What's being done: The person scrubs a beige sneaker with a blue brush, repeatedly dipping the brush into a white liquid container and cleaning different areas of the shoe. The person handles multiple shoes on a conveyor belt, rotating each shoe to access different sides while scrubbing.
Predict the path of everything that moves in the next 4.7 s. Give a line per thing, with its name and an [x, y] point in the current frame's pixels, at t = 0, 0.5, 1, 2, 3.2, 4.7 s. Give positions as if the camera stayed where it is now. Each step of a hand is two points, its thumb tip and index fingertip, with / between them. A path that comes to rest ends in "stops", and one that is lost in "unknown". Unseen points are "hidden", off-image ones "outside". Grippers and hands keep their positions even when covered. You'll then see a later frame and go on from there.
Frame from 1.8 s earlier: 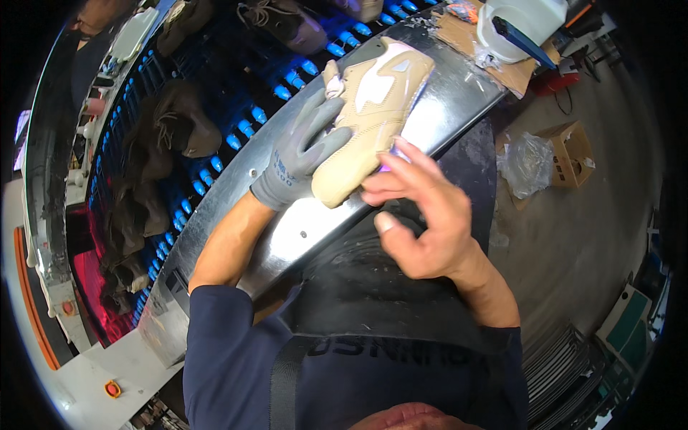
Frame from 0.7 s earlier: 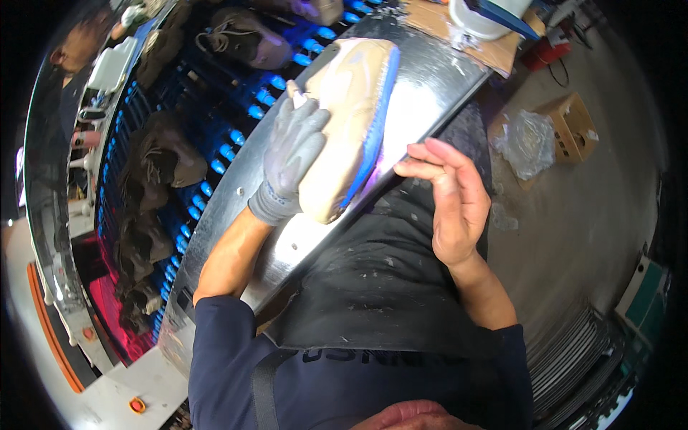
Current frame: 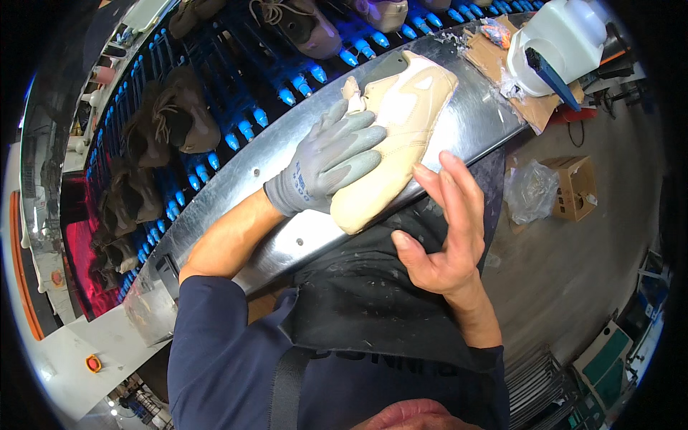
blue brush: [552, 77] [552, 77] [552, 77] [552, 77] [552, 77] [565, 73]
left hand: [366, 187]/[376, 156] [373, 188]/[392, 148] [376, 192]/[397, 150] [366, 156]/[375, 114] [393, 179]/[393, 127] [382, 158]/[368, 126]
right hand: [395, 229]/[438, 168] [362, 242]/[398, 161] [370, 246]/[396, 178] [447, 154]/[462, 105] [560, 229]/[521, 155] [577, 80]/[564, 80]

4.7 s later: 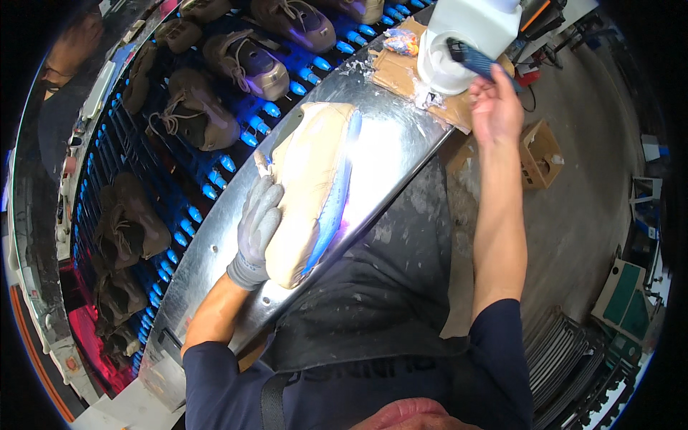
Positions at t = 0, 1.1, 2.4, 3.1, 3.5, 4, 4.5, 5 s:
beige sneaker: [312, 188] [318, 176] [325, 166] [328, 166] [349, 170] [371, 147] [330, 109] [347, 149]
blue brush: [480, 63] [479, 97] [380, 260] [367, 282] [456, 167] [479, 138] [495, 114] [502, 66]
left hand: [306, 222]/[283, 199] [307, 226]/[294, 196] [318, 223]/[307, 188] [319, 222]/[311, 185] [343, 222]/[350, 183] [369, 187]/[371, 97] [332, 159]/[299, 81] [318, 169]/[343, 120]
right hand: [498, 64]/[483, 69] [497, 97]/[484, 94] [379, 259]/[384, 246] [377, 283]/[367, 266] [473, 165]/[460, 164] [498, 144]/[484, 142] [502, 120]/[493, 116] [498, 66]/[497, 66]

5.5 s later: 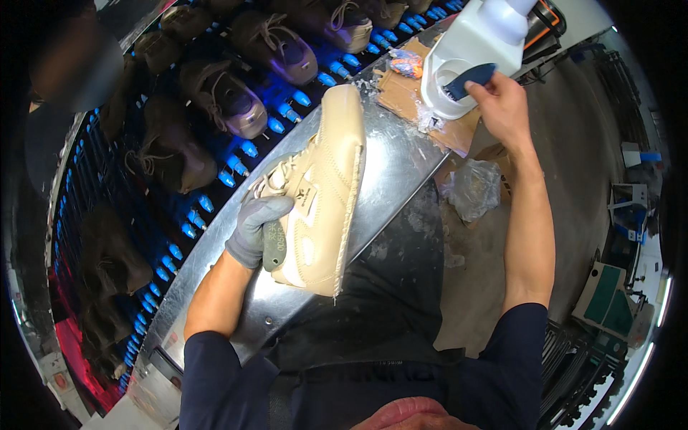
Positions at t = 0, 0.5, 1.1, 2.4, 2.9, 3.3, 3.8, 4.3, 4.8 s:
beige sneaker: [320, 193] [321, 201] [329, 210] [327, 205] [335, 201] [334, 202] [331, 199] [334, 191] [336, 182]
blue brush: [470, 81] [476, 106] [467, 157] [441, 180] [470, 187] [458, 224] [444, 248] [439, 241] [449, 222]
left hand: [284, 201]/[307, 164] [284, 215]/[312, 166] [287, 233]/[318, 177] [296, 207]/[323, 162] [298, 210]/[316, 151] [303, 213]/[319, 151] [302, 207]/[313, 149] [299, 196]/[311, 139] [303, 181]/[322, 133]
right hand: [468, 84]/[479, 88] [485, 109]/[477, 111] [472, 165]/[460, 154] [447, 192]/[441, 172] [466, 202]/[472, 187] [451, 228]/[464, 212] [444, 244]/[453, 234] [435, 244]/[443, 229] [444, 231]/[452, 216]

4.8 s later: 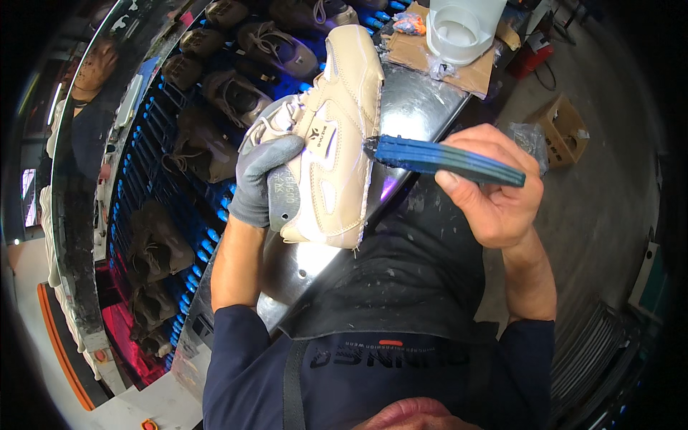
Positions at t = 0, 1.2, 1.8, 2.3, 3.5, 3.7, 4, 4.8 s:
beige sneaker: [331, 140] [339, 120] [342, 119] [338, 112] [347, 72] [342, 67] [339, 66] [358, 133]
blue brush: [444, 160] [438, 135] [443, 152] [454, 147] [475, 162] [473, 157] [470, 153] [431, 133]
left hand: [294, 141]/[313, 99] [301, 93]/[335, 80] [307, 94]/[334, 78] [297, 82]/[329, 69] [296, 49]/[328, 35] [295, 41]/[322, 35] [283, 45]/[319, 33] [322, 109]/[367, 91]
right hand: [441, 172]/[444, 152] [444, 155]/[441, 125] [449, 166]/[445, 144] [459, 157]/[452, 138] [486, 152]/[491, 131] [490, 151]/[490, 136] [489, 153]/[486, 137] [434, 162]/[430, 136]

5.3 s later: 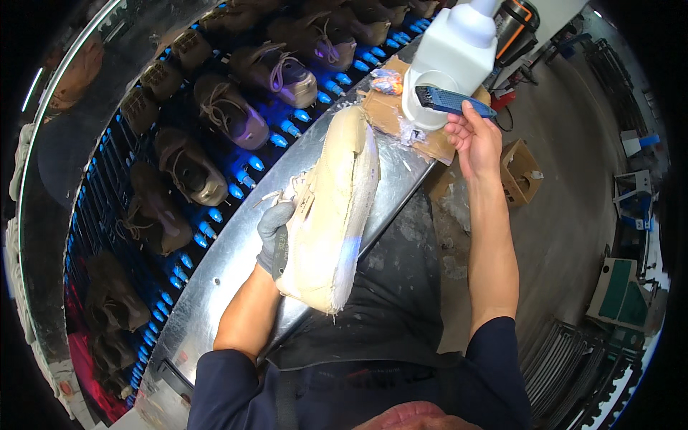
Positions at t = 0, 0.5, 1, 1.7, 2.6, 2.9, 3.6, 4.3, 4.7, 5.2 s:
beige sneaker: [328, 210] [318, 194] [330, 177] [367, 131] [368, 196] [375, 194] [371, 189] [364, 148] [416, 150] [272, 247]
left hand: [284, 202]/[328, 175] [283, 192]/[320, 165] [297, 188]/[296, 147] [423, 190]/[342, 117] [342, 289]/[336, 272] [345, 285]/[339, 265] [346, 280]/[341, 264] [377, 236]/[363, 199] [393, 169]/[391, 139] [242, 265]/[259, 229]
right hand: [467, 102]/[458, 111] [462, 127]/[455, 139] [392, 292]/[399, 293] [379, 218]/[422, 188] [429, 212]/[413, 203] [438, 218]/[418, 198] [437, 222]/[413, 198] [407, 212]/[430, 176] [400, 217]/[395, 185] [327, 373]/[327, 362]

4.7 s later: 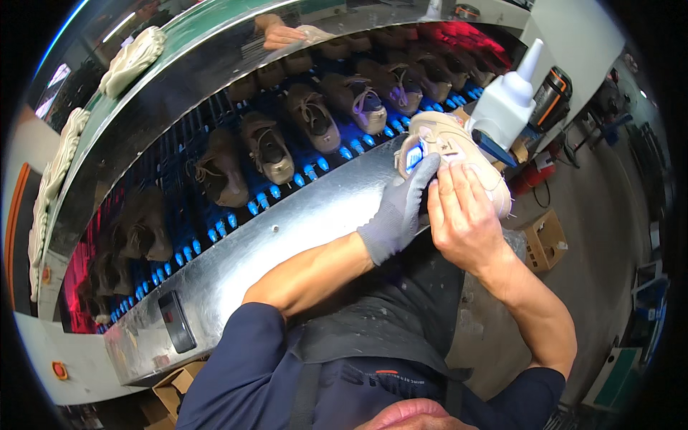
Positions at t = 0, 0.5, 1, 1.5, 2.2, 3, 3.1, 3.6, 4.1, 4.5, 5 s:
beige sneaker: [457, 161] [336, 200] [184, 195] hidden hidden hidden hidden hidden hidden hidden hidden
blue brush: [493, 148] [493, 148] [493, 148] [493, 148] [493, 148] [493, 148] [493, 148] [505, 142] [518, 158] [499, 127] [502, 131]
beige sneaker: [222, 167] [222, 167] [222, 167] [222, 167] [266, 180] [356, 211] [351, 205] [340, 195] [395, 170] [383, 193] [381, 198]
left hand: [439, 172]/[441, 155] [307, 204]/[329, 186] [173, 208]/[171, 201] [177, 176]/[172, 166] [259, 158]/[255, 160] [321, 244]/[345, 196] [358, 257]/[372, 204] [357, 234]/[358, 166] [403, 216]/[408, 165] [375, 232]/[373, 197] [367, 229]/[363, 204]
right hand: [437, 209]/[438, 181] [344, 313]/[350, 299] [375, 267]/[377, 266] [374, 263]/[377, 261] [383, 265]/[386, 263] [486, 189]/[484, 188] [490, 178]/[489, 178] [512, 153]/[508, 154] [533, 171]/[525, 167] [501, 137]/[505, 138] [507, 134]/[509, 141]

